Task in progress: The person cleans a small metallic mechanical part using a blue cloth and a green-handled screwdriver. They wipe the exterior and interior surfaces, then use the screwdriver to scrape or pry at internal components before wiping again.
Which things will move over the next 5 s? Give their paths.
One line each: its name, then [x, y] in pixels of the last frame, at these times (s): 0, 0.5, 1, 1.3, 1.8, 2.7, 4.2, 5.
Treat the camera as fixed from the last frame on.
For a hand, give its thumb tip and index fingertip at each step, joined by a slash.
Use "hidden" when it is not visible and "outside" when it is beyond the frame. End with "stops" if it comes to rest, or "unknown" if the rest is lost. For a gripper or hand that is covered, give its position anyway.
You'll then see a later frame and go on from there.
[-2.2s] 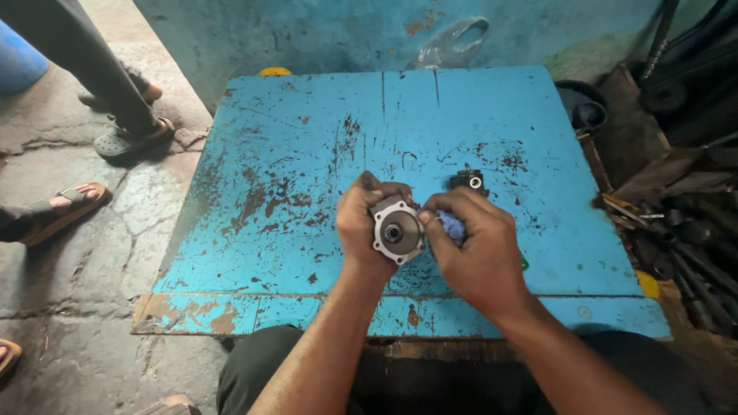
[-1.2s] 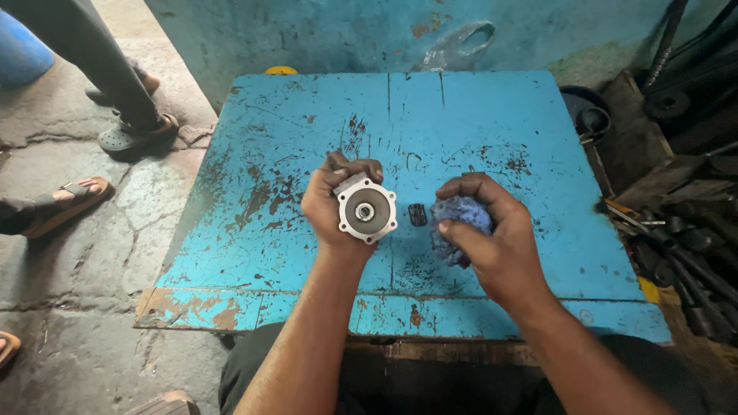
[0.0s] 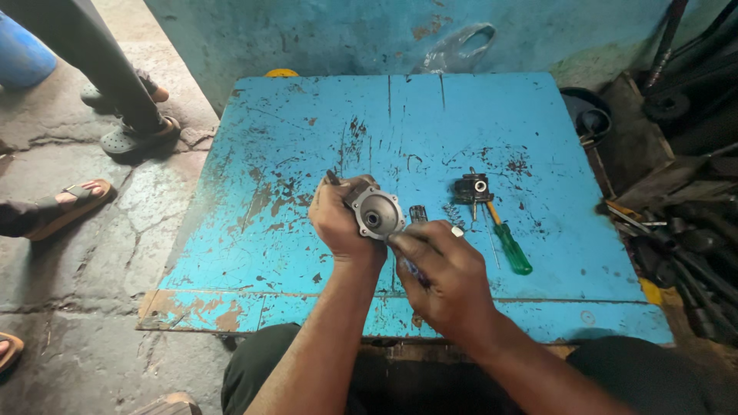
silver metal housing: [376, 213] [378, 213] [370, 211] [377, 210] [380, 213] [380, 217] [399, 223] [399, 232]
blue cloth: [414, 271] [432, 248] [406, 269] [446, 237] [417, 230] [459, 229] [484, 203] [428, 221]
left hand: [339, 187]/[353, 183] [339, 187]/[356, 181] [330, 187]/[344, 179] [341, 184]/[350, 181] [346, 187]/[357, 182] [366, 183]/[370, 185] [391, 190]/[401, 194] [382, 189]/[394, 199]
right hand: [400, 256]/[395, 234] [415, 239]/[412, 215] [398, 267]/[389, 243] [451, 264]/[432, 218] [436, 243]/[409, 211] [447, 232]/[446, 198] [485, 189]/[477, 166] [408, 234]/[418, 213]

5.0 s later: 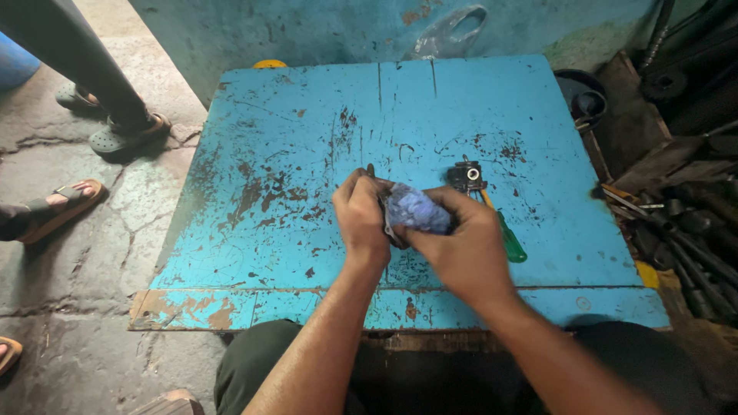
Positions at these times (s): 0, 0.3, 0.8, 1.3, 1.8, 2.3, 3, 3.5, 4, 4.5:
silver metal housing: [390, 224] [378, 213] [404, 244] [398, 219] [378, 224] [400, 195] [388, 219] [403, 226] [396, 218] [396, 213]
blue cloth: [416, 211] [395, 209] [451, 265] [448, 184] [405, 194] [421, 239] [451, 225] [423, 226] [411, 215] [460, 234]
left hand: [371, 180]/[384, 190] [365, 172]/[377, 182] [424, 216]/[426, 225] [395, 184]/[405, 191] [374, 176]/[397, 187] [392, 180]/[393, 187] [368, 176]/[375, 180] [394, 185]/[409, 190] [381, 183]/[389, 194] [367, 187]/[374, 182]
right hand: [397, 225]/[406, 204] [406, 253]/[403, 192] [478, 276]/[434, 272] [459, 197]/[442, 161] [439, 238]/[385, 220] [443, 234]/[412, 224] [452, 223]/[437, 191] [416, 233]/[418, 203] [424, 252]/[408, 238] [459, 205]/[434, 214]

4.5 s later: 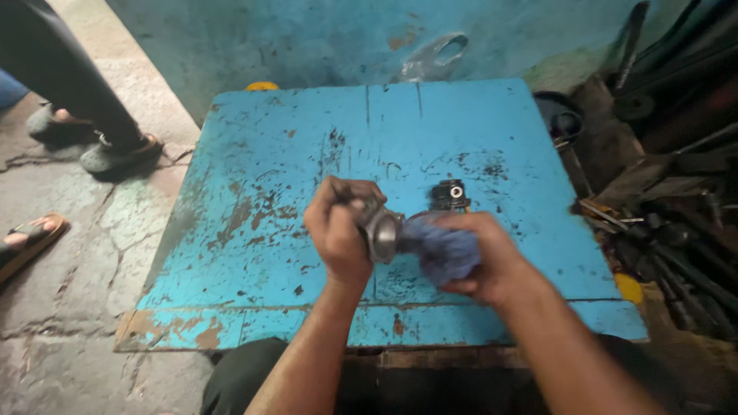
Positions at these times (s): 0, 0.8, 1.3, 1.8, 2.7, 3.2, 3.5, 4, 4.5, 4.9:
silver metal housing: [381, 231] [364, 235] [400, 256] [371, 235] [374, 229] [404, 258] [394, 239] [387, 250] [375, 233] [387, 247]
blue cloth: [443, 249] [432, 249] [420, 202] [387, 193] [386, 191] [425, 216] [427, 206] [391, 222] [373, 206] [392, 219]
green-handled screwdriver: [454, 237] [454, 237] [454, 237] [454, 237] [524, 165] [479, 212] [492, 203] [442, 241] [535, 204] [492, 220]
left hand: [352, 206]/[358, 201] [337, 195]/[349, 202] [383, 211]/[406, 199] [351, 198]/[358, 197] [355, 189]/[373, 183] [395, 213]/[419, 200] [374, 201]/[391, 191] [377, 202]/[396, 188] [349, 186]/[370, 174] [375, 200]/[392, 191]
right hand: [441, 221]/[418, 230] [447, 250]/[418, 212] [417, 220]/[423, 197] [491, 215]/[505, 196] [545, 184]/[539, 133] [437, 219]/[455, 213] [452, 212]/[472, 208] [412, 241]/[413, 218] [529, 190]/[500, 200] [460, 210]/[448, 220]

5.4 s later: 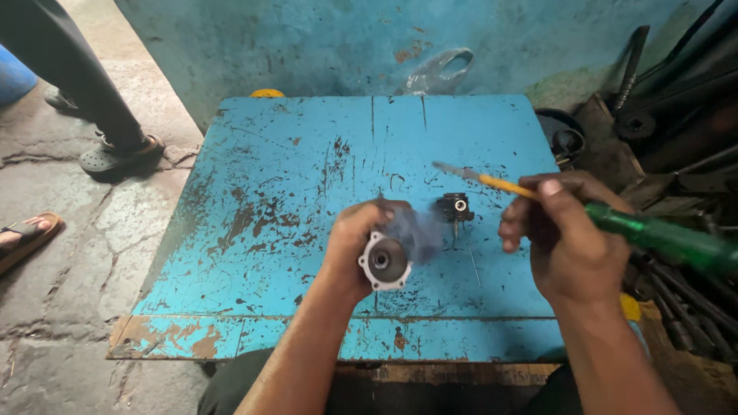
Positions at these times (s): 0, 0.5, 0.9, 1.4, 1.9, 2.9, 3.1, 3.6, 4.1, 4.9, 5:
silver metal housing: [385, 261] [398, 278] [342, 239] [382, 325] [383, 327] [374, 315] [376, 316] [380, 313] [376, 311] [361, 241] [348, 232]
blue cloth: [415, 234] [426, 259] [354, 219] [401, 351] [402, 351] [395, 337] [399, 337] [400, 334] [398, 331] [387, 214] [366, 201]
green-handled screwdriver: [582, 212] [475, 251] [552, 268] [451, 256] [454, 261] [441, 258] [442, 259] [443, 259] [440, 255] [520, 203] [489, 208]
left hand: [384, 219]/[407, 210] [405, 232]/[424, 212] [338, 194]/[347, 182] [414, 311]/[433, 313] [416, 311]/[438, 311] [406, 297]/[424, 298] [408, 296]/[428, 296] [417, 293]/[434, 293] [415, 291]/[429, 289] [351, 201]/[359, 198] [326, 196]/[339, 191]
right hand: [541, 186]/[522, 186] [439, 232]/[445, 230] [503, 215]/[518, 213] [471, 208]/[448, 210] [475, 190]/[440, 204] [457, 229]/[445, 177] [452, 224]/[443, 177] [442, 229]/[448, 189] [439, 231]/[447, 190] [524, 178]/[589, 139] [472, 197]/[521, 150]

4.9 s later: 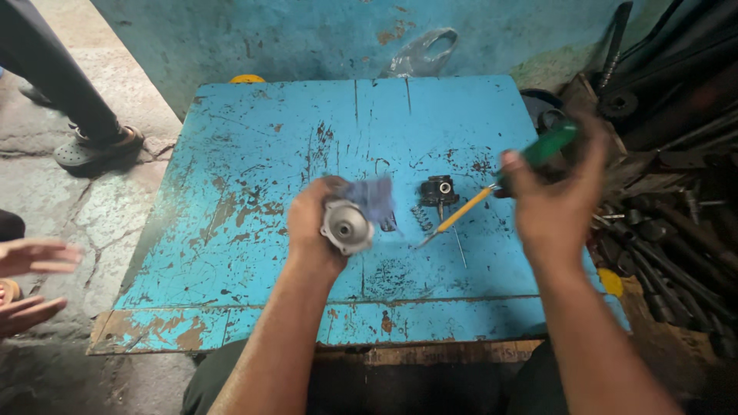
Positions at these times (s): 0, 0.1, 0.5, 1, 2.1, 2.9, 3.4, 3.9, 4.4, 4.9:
silver metal housing: [346, 226] [333, 217] [331, 219] [338, 229] [361, 250] [381, 259] [395, 250] [368, 234] [370, 246] [373, 251]
blue cloth: [371, 198] [350, 185] [350, 182] [365, 191] [395, 221] [401, 235] [413, 226] [375, 205] [384, 218] [385, 232]
green-handled screwdriver: [503, 181] [471, 187] [444, 199] [454, 189] [473, 220] [419, 222] [518, 200] [534, 191] [497, 211] [496, 248]
left hand: [335, 186]/[343, 183] [309, 181]/[322, 176] [307, 185]/[321, 177] [320, 186]/[346, 174] [353, 204]/[374, 199] [392, 209]/[406, 210] [399, 218]/[416, 200] [362, 198]/[370, 186] [365, 201]/[378, 195] [370, 184]/[392, 211]
right hand: [507, 157]/[572, 115] [456, 177]/[503, 127] [424, 196]/[454, 147] [438, 198]/[479, 126] [432, 227]/[429, 210] [384, 255]/[406, 221] [474, 168]/[471, 197] [535, 151]/[484, 191] [412, 226]/[406, 223] [421, 265]/[404, 261]

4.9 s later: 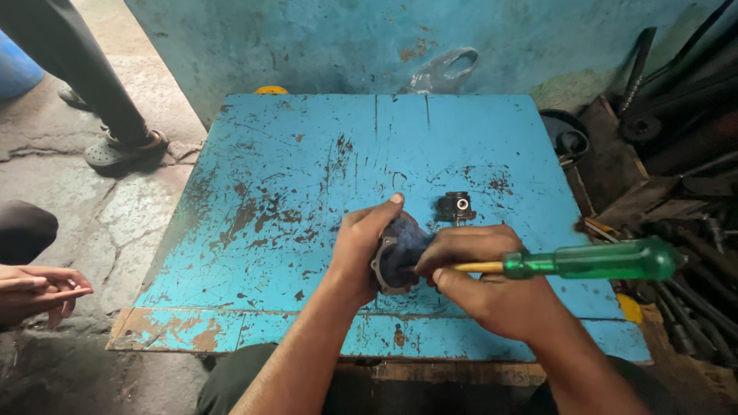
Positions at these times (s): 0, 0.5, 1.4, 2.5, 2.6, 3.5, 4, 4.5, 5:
silver metal housing: [393, 263] [390, 266] [384, 252] [392, 245] [395, 243] [393, 256] [386, 251] [391, 254] [398, 248]
blue cloth: [406, 244] [402, 249] [402, 229] [401, 215] [400, 211] [408, 227] [397, 228] [408, 229] [418, 221]
green-handled screwdriver: [519, 266] [512, 294] [543, 248] [592, 252] [563, 259] [525, 249] [542, 223] [531, 226] [546, 212]
left hand: [393, 196]/[413, 224] [407, 204]/[412, 236] [373, 188]/[390, 205] [383, 217]/[395, 181] [383, 216]/[391, 184] [394, 203]/[403, 200] [385, 211]/[396, 203] [392, 213]/[403, 207] [387, 205]/[414, 201]
right hand: [442, 279]/[424, 274] [444, 297]/[418, 278] [459, 239]/[442, 237] [495, 230]/[474, 233] [468, 237]/[449, 238] [431, 252]/[426, 245] [459, 225]/[447, 233] [447, 240]/[446, 234] [463, 220]/[458, 218]

